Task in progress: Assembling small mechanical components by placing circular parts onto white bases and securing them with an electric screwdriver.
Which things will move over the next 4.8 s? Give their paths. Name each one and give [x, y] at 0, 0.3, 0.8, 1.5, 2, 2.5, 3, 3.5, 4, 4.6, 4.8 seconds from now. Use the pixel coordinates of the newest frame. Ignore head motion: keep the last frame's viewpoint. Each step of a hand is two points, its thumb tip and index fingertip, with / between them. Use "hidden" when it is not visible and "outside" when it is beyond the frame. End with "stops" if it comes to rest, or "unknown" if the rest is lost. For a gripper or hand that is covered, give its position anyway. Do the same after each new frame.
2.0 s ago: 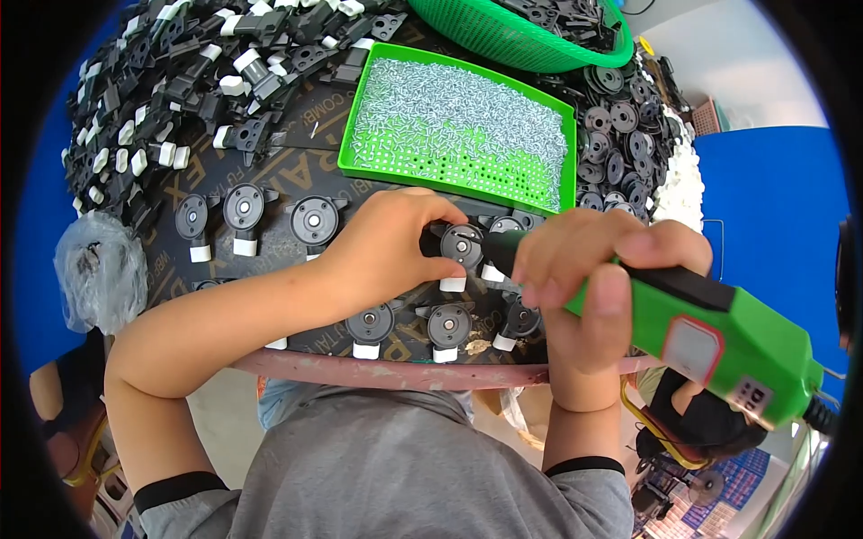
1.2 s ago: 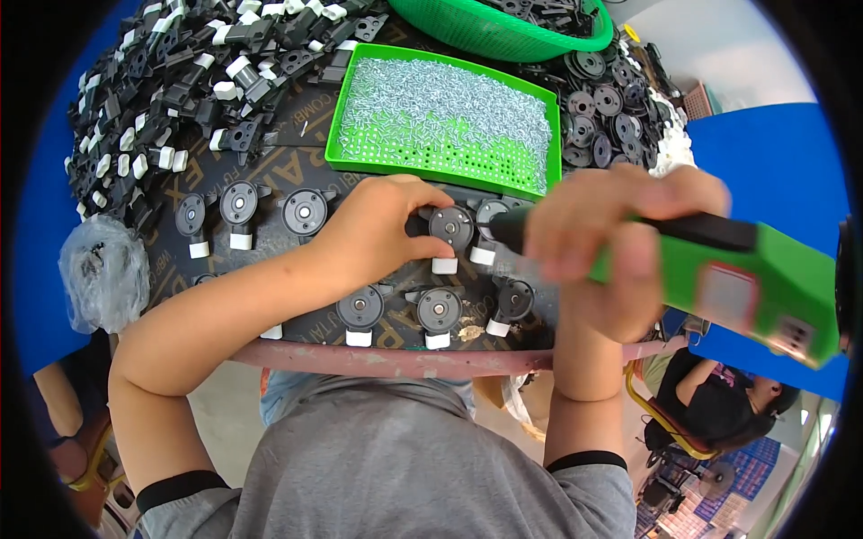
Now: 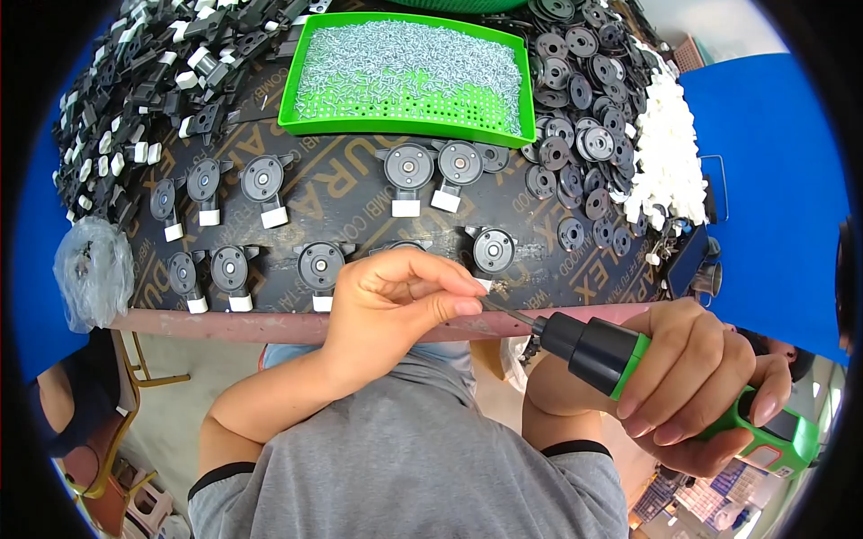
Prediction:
green electric screwdriver: [681, 388] [681, 386] [687, 327] [704, 275] [643, 81] [644, 92] [727, 158] [671, 285] [725, 171] [637, 86] [663, 100]
left hand: [467, 305]/[461, 290] [487, 314]/[481, 274] [491, 275]/[490, 226] [492, 276]/[483, 229] [497, 282]/[483, 228] [494, 278]/[482, 225] [497, 273]/[489, 223] [489, 269]/[486, 223] [494, 272]/[482, 224] [496, 270]/[480, 218] [493, 271]/[480, 213]
right hand: [726, 457]/[759, 409] [725, 454]/[759, 404] [645, 277]/[675, 242] [666, 231]/[680, 204] [587, 41]/[596, 35] [581, 44]/[594, 39] [703, 103]/[708, 75] [578, 251]/[620, 224] [677, 105]/[689, 95] [570, 41]/[587, 33] [610, 51]/[634, 40]

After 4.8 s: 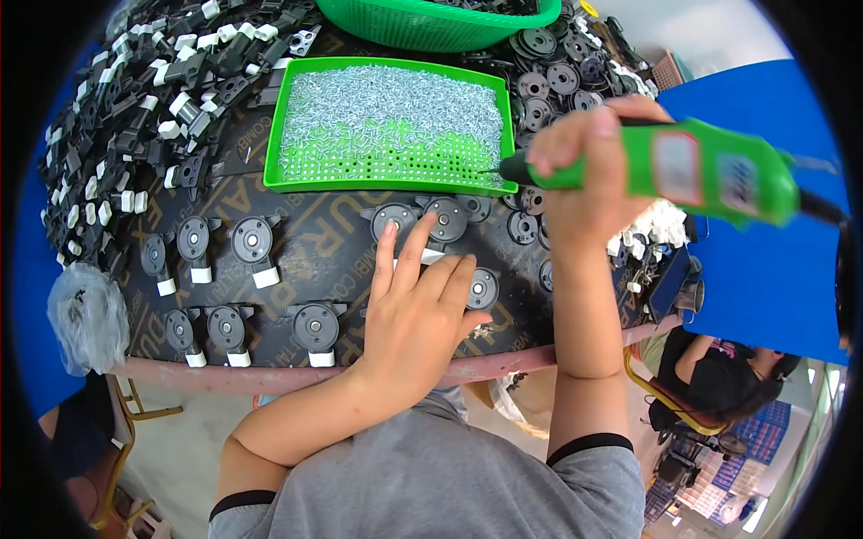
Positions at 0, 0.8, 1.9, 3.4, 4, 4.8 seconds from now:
green electric screwdriver: [650, 162] [639, 359] [624, 140] [642, 154] [615, 145] [599, 378]
black disc assembly with white tab: hidden hidden [399, 323] [439, 308] [435, 307] [430, 305]
left hand: [479, 319]/[466, 265] [473, 312]/[476, 267] [390, 349]/[365, 294] [435, 336]/[424, 283] [429, 336]/[416, 282] [428, 327]/[418, 283]
right hand: [600, 112]/[625, 96] [565, 328]/[597, 301] [571, 92]/[587, 86] [576, 100]/[597, 88] [549, 95]/[573, 85] [456, 340]/[482, 342]

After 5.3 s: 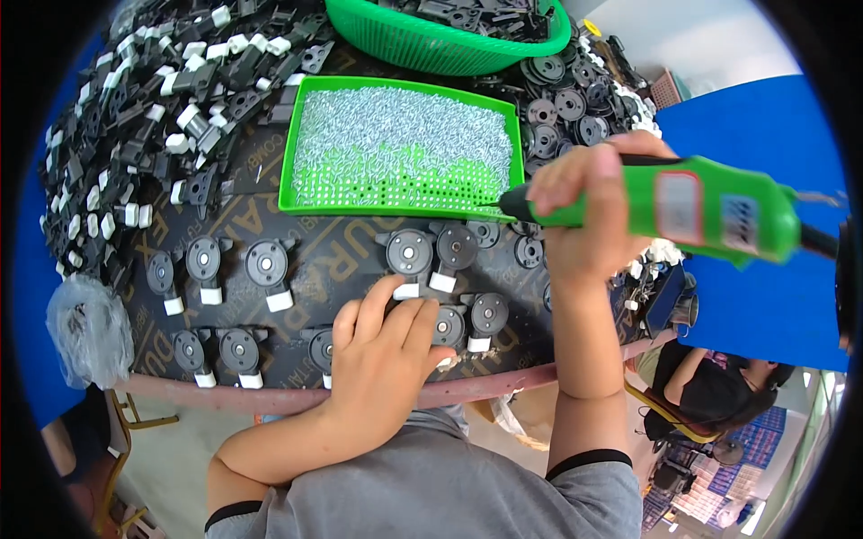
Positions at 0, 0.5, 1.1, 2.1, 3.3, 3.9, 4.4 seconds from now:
green electric screwdriver: [654, 202] [623, 186] [603, 432] [611, 438] [600, 440] [592, 443] [625, 447]
left hand: [446, 355]/[432, 306] [445, 357]/[431, 306] [441, 349]/[438, 300] [446, 362]/[444, 350] [448, 356]/[445, 302] [443, 350]/[446, 302] [448, 360]/[446, 352]
right hand: [600, 154]/[620, 138] [563, 141]/[581, 126] [548, 451]/[586, 396] [608, 478]/[642, 434] [570, 454]/[603, 404] [552, 454]/[589, 410] [639, 485]/[669, 440]

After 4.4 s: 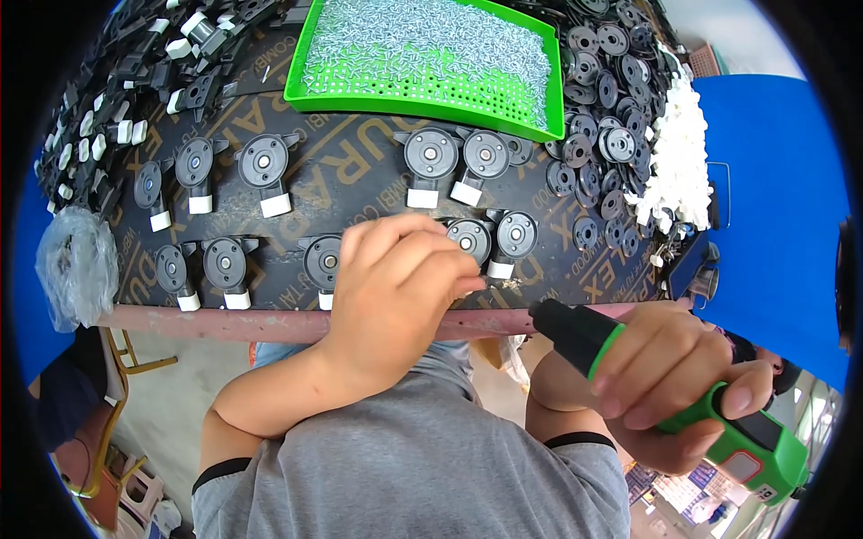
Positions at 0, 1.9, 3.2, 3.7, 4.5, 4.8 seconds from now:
green electric screwdriver: [688, 404] [658, 378] [737, 177] [593, 399] [715, 113] [679, 100]
black disc assembly with white tab: [325, 263] [325, 263] [387, 252] [391, 254] [402, 250] [404, 253]
left hand: [468, 287]/[466, 275] [458, 278]/[463, 219] [411, 293]/[398, 218] [410, 285]/[403, 222] [421, 300]/[399, 218] [415, 296]/[398, 222]
right hand: [697, 455]/[741, 400] [568, 365]/[618, 310] [749, 132]/[755, 105] [502, 410]/[571, 314] [675, 56]/[688, 53] [620, 42]/[637, 40]

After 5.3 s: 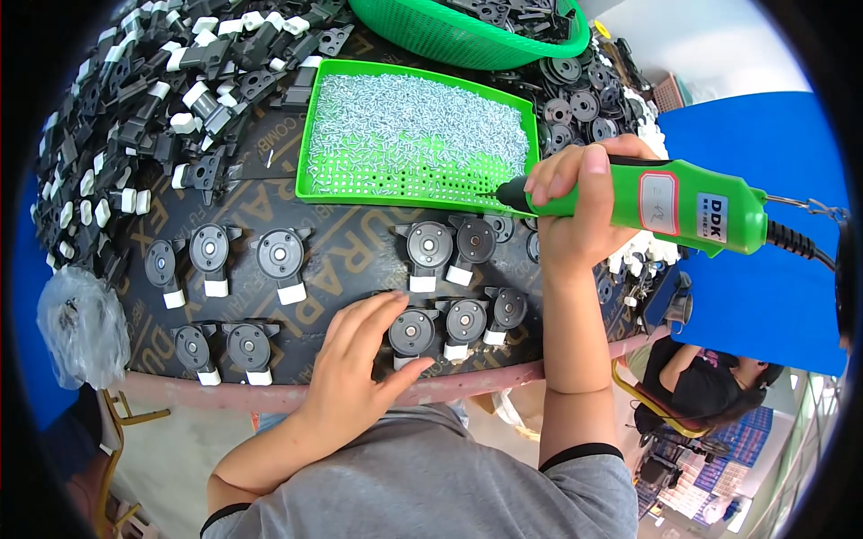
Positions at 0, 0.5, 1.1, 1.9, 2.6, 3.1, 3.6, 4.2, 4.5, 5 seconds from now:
green electric screwdriver: [636, 195] [606, 450] [565, 414] [636, 183] [701, 286] [551, 464] [561, 461] [640, 186] [632, 184] [608, 363]
black disc assembly with white tab: [280, 255] [280, 255] [280, 255] [280, 255] [280, 255] [280, 255] [280, 255] [344, 268] [365, 266] [381, 282]
left hand: [420, 360]/[402, 298] [413, 352]/[406, 298] [413, 352]/[405, 300] [419, 355]/[404, 300] [421, 352]/[409, 297] [418, 347]/[411, 294] [421, 349]/[411, 296] [316, 300]/[311, 260] [363, 298]/[351, 245] [380, 303]/[383, 253]
right hand: [589, 145]/[607, 136] [623, 458]/[642, 423] [476, 426]/[524, 370] [589, 139]/[603, 127] [721, 261]/[736, 227] [501, 470]/[543, 424] [518, 474]/[556, 411] [590, 139]/[604, 129] [580, 142]/[597, 128] [637, 344]/[631, 298]

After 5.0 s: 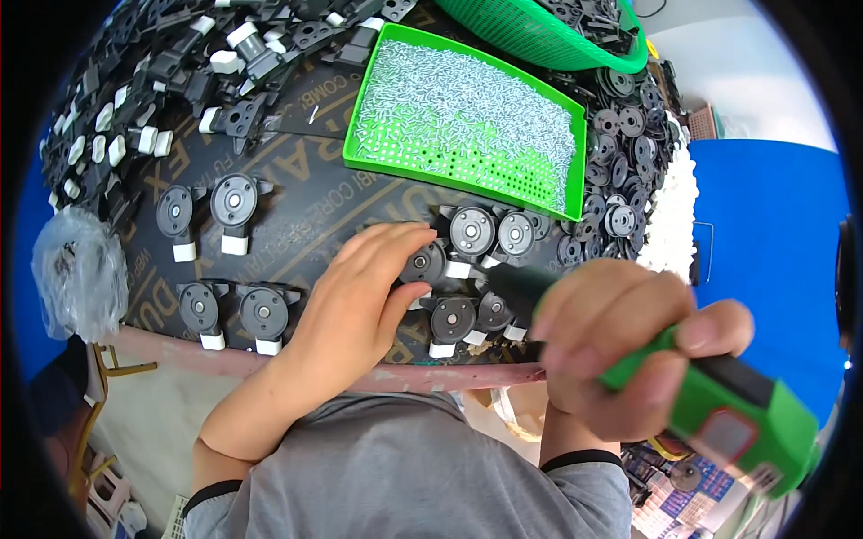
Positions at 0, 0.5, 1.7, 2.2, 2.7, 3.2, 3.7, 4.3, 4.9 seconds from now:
green electric screwdriver: [674, 377] [650, 345] [712, 256] [638, 375] [654, 316] [703, 227] [680, 212] [650, 409] [646, 380]
left hand: [416, 284]/[429, 234] [419, 286]/[431, 234] [432, 299]/[427, 233] [430, 293]/[427, 231] [429, 290]/[427, 233] [431, 297]/[433, 225] [428, 297]/[432, 224] [425, 289]/[435, 228] [429, 297]/[439, 231]
right hand: [699, 364]/[702, 324] [551, 310]/[591, 264] [712, 222]/[714, 196] [545, 376]/[605, 299] [531, 257]/[581, 230] [687, 172]/[697, 160] [644, 157]/[657, 144] [560, 418]/[622, 351] [592, 404]/[633, 345]

